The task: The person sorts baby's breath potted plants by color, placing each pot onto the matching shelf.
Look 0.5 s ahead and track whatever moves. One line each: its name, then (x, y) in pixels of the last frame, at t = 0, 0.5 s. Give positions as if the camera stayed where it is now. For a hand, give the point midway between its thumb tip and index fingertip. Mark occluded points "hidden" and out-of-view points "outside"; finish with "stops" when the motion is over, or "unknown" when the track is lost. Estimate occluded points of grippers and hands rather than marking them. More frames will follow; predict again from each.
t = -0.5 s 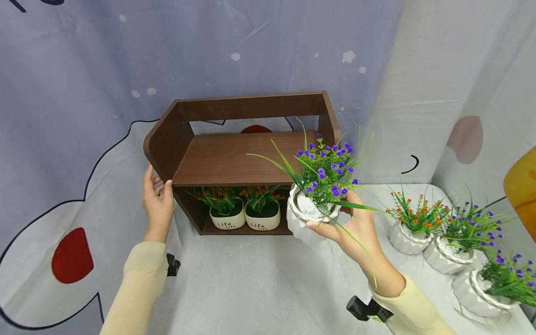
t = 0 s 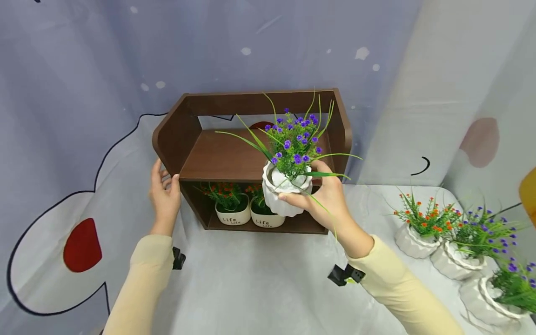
purple baby's breath in white ribbed pot: (289, 170) (266, 152)
right hand: (288, 181) (267, 155)

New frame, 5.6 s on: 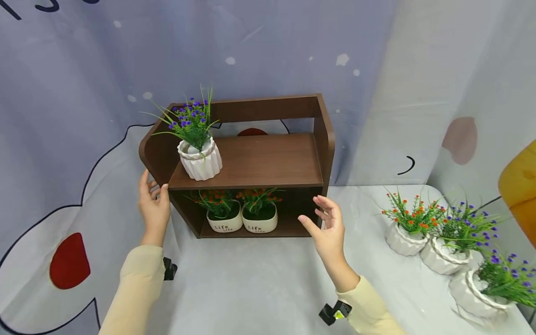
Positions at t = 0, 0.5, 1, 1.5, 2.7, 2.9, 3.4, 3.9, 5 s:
right hand: (307, 207) (337, 213) (379, 229) (416, 247) (486, 291) (489, 292) (489, 291) (487, 285) (489, 290)

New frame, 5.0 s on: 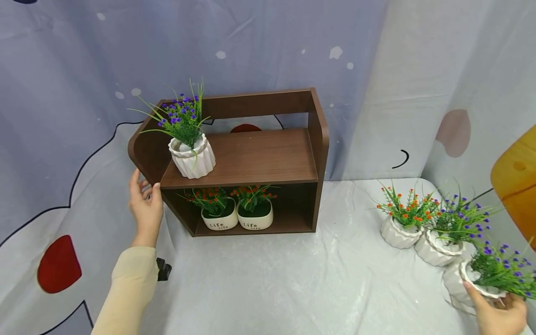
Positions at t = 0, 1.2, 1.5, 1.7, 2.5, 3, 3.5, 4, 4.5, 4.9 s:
purple baby's breath in white ribbed pot with loose twine: (486, 278) (485, 279) (480, 277) (474, 275) (448, 267) (430, 258) (408, 243) (388, 230) (368, 213) (345, 194)
right hand: (481, 281) (475, 274) (473, 276) (466, 274) (444, 272) (427, 261) (407, 247) (388, 232) (371, 221) (348, 199)

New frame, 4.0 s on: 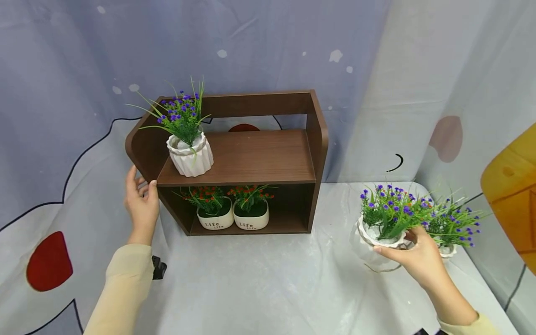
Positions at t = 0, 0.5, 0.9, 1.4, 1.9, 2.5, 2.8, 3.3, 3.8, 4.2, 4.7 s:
purple baby's breath in white ribbed pot with loose twine: (384, 231) (365, 213) (344, 194) (313, 172) (279, 159) (259, 155) (253, 154) (248, 150) (242, 146) (237, 142) (234, 140)
right hand: (383, 233) (367, 222) (345, 200) (314, 174) (279, 159) (258, 156) (252, 154) (249, 153) (243, 148) (238, 144) (234, 141)

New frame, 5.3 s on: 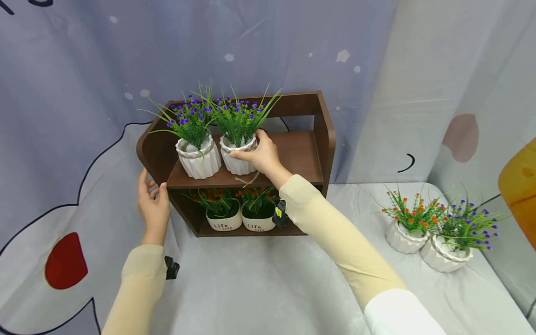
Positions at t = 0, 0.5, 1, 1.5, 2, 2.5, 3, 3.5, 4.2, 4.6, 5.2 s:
right hand: (240, 141) (244, 142) (249, 149) (264, 167) (288, 184) (327, 203) (374, 216) (417, 233) (449, 246) stops

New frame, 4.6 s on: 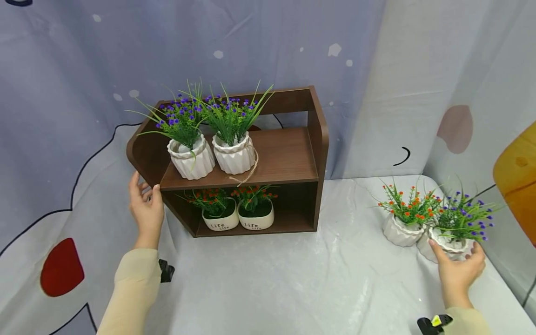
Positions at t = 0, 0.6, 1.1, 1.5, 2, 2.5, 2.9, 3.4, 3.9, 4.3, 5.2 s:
purple baby's breath in white ribbed pot: (451, 234) (451, 232) (450, 232) (451, 233) (454, 236) (458, 239) (464, 239) (464, 232) (439, 222) (410, 215) (331, 201)
right hand: (449, 239) (446, 237) (446, 238) (447, 239) (449, 241) (450, 242) (456, 242) (464, 237) (438, 228) (415, 220) (344, 209)

